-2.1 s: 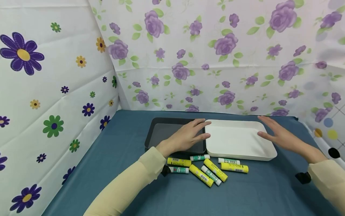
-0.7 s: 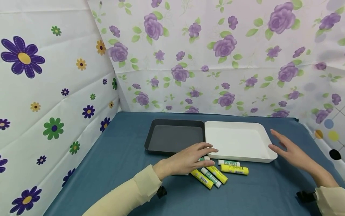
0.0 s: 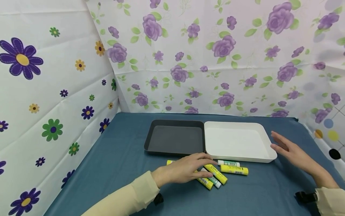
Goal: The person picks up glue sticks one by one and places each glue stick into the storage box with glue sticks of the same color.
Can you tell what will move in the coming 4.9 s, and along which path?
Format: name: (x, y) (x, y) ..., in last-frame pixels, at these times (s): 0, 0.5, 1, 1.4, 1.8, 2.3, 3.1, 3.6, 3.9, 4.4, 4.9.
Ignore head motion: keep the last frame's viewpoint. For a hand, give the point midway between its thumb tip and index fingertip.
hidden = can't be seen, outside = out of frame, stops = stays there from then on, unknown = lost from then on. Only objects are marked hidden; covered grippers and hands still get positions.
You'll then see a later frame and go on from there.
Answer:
yellow glue stick: (202, 179) (202, 179) (202, 179) (202, 179) (202, 179) (203, 180) (203, 180) (205, 179) (207, 176) (208, 171) (205, 163)
left hand: (211, 168) (209, 173) (208, 177) (207, 177) (205, 180) (201, 179) (201, 179) (204, 178) (206, 176) (206, 171) (204, 162)

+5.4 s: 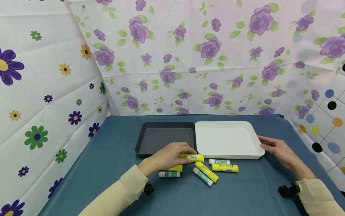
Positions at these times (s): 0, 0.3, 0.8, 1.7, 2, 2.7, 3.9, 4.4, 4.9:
yellow glue stick: (192, 158) (188, 152) (181, 145) (174, 136) (174, 133) (173, 128) stops
left hand: (192, 157) (188, 151) (180, 145) (174, 136) (174, 133) (173, 128) stops

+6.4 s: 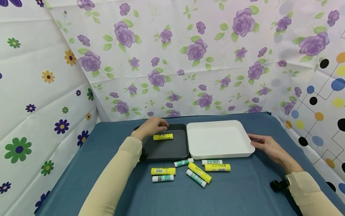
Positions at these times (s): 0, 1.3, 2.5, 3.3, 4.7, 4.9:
green and white glue stick: (163, 178) (163, 178) (163, 178) (164, 178) (163, 184) (163, 185)
left hand: (166, 127) (164, 145) (164, 173) (163, 177) (163, 182) (163, 184)

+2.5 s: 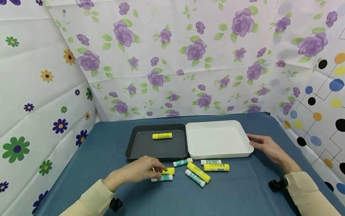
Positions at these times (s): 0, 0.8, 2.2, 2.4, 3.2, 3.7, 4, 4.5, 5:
green and white glue stick: (162, 178) (163, 178) (162, 184) (162, 185) (165, 181) (172, 172) (174, 169) (176, 164) (177, 155)
left hand: (163, 173) (162, 177) (162, 182) (162, 183) (164, 178) (171, 170) (173, 167) (174, 163) (175, 154)

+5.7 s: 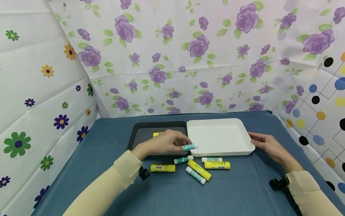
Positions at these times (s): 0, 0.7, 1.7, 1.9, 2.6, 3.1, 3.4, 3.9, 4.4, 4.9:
green and white glue stick: (188, 147) (197, 138) (203, 129) (202, 129) (206, 125) (209, 130) (210, 130) (208, 126) (209, 127) (209, 129)
left hand: (186, 146) (194, 137) (200, 128) (200, 127) (203, 125) (206, 129) stops

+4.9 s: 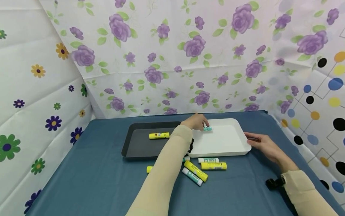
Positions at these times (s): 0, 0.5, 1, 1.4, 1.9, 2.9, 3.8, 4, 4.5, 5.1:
left hand: (203, 127) (202, 128) (201, 126) (201, 125) (199, 121) (178, 133) (159, 149) (159, 151) (159, 162) (161, 167)

